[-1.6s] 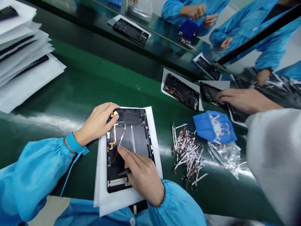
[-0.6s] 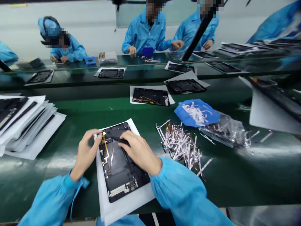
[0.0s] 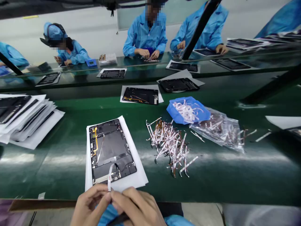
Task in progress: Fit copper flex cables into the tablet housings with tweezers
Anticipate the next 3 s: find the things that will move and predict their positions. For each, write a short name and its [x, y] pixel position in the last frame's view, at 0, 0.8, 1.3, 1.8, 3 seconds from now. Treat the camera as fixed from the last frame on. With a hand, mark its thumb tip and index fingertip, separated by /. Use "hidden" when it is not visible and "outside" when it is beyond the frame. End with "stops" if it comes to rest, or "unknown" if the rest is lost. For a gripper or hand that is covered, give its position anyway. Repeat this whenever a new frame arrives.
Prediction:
black tweezers: [118, 220] [124, 182] [224, 104] [168, 123] [129, 155]
white backing strip: [110, 176] [119, 176] [210, 89] hidden hidden
right hand: [118, 201]/[109, 194] [131, 171]/[124, 175] [205, 100]/[197, 101] [167, 123]/[159, 118] [134, 151]/[124, 146]

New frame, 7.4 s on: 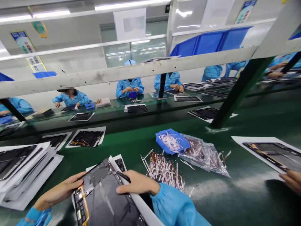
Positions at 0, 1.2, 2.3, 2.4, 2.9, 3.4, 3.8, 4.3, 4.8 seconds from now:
black tweezers: hidden [165, 176] [146, 215] [143, 223] [137, 217] [140, 213] [132, 218] [118, 223] [112, 214]
black tablet housing on white sheet: [107, 200] [114, 211] [112, 205] stops
copper flex cable: hidden hidden [114, 199] [109, 192] [113, 198] [115, 200] [115, 210] [107, 208] [105, 201]
left hand: [82, 178]/[89, 173] [93, 169]/[93, 169] [120, 208]/[120, 218] [118, 202]/[115, 217] [118, 203]/[115, 221] [118, 207]/[117, 216] outside outside outside

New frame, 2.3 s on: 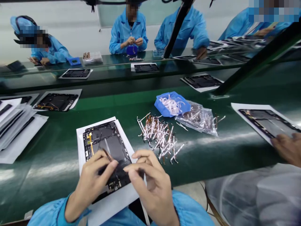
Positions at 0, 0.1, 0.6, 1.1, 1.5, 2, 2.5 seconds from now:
black tweezers: [144, 169] [141, 176] [132, 169] [135, 165] [126, 169] [112, 173] [106, 166]
copper flex cable: [107, 156] [102, 150] [106, 155] [109, 156] [109, 163] [100, 163] [98, 157]
left hand: [115, 163]/[114, 170] [111, 158]/[109, 170] [111, 159]/[109, 172] [112, 162]/[111, 169] [102, 185]/[104, 180] [86, 181]/[88, 178] [86, 177]/[88, 178]
right hand: [129, 168]/[122, 172] [135, 165]/[125, 178] [117, 175]/[120, 170] [120, 171]/[124, 167] [112, 173]/[116, 171] [98, 174]/[101, 176] [93, 168]/[97, 170]

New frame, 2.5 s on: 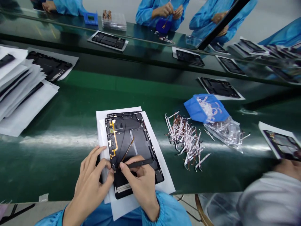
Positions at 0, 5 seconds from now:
black tweezers: [137, 164] [254, 105]
right hand: [122, 163]/[125, 165] [243, 99]/[235, 101]

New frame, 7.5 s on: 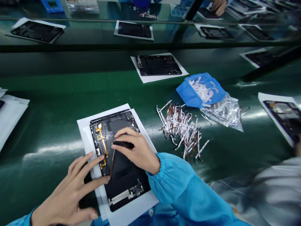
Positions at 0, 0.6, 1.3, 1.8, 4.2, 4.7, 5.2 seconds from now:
black tweezers: [123, 144] [118, 142] [115, 143] [123, 136] outside [185, 125] [243, 83]
copper flex cable: [112, 163] [112, 160] [111, 160] [112, 157] [111, 161] stops
white backing strip: hidden hidden hidden hidden [158, 208] [167, 128] hidden
left hand: [99, 214]/[109, 177] [102, 212]/[113, 174] [103, 203]/[112, 173] [109, 186]/[111, 154] outside unknown
right hand: [112, 146]/[112, 143] [115, 142]/[112, 141] [115, 141]/[111, 140] [120, 136]/[114, 128] outside [172, 129]/[166, 133] [231, 81]/[218, 82]

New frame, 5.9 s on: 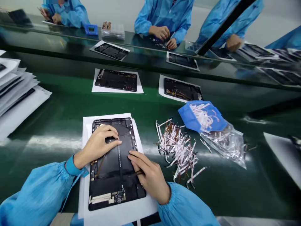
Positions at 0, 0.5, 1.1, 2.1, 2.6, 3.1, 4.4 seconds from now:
black tweezers: [135, 174] [136, 173] [136, 172] [130, 129] hidden hidden outside
black tablet housing on white sheet: [115, 162] [115, 162] [115, 162] [113, 163] [109, 148] [108, 151] [73, 61]
black tablet housing on white sheet: [116, 80] [116, 80] [116, 80] [116, 80] [86, 73] [83, 70] hidden
left hand: [121, 140]/[118, 140] [121, 140]/[118, 140] [121, 140]/[119, 139] [103, 117]/[104, 117] [105, 119]/[105, 119] [103, 117]/[102, 121] [69, 48]/[78, 55]
right hand: [135, 162]/[126, 156] [135, 161]/[127, 156] [136, 160]/[127, 155] [128, 125]/[119, 121] [114, 83]/[118, 83] [107, 77]/[111, 79] [260, 130]/[228, 120]

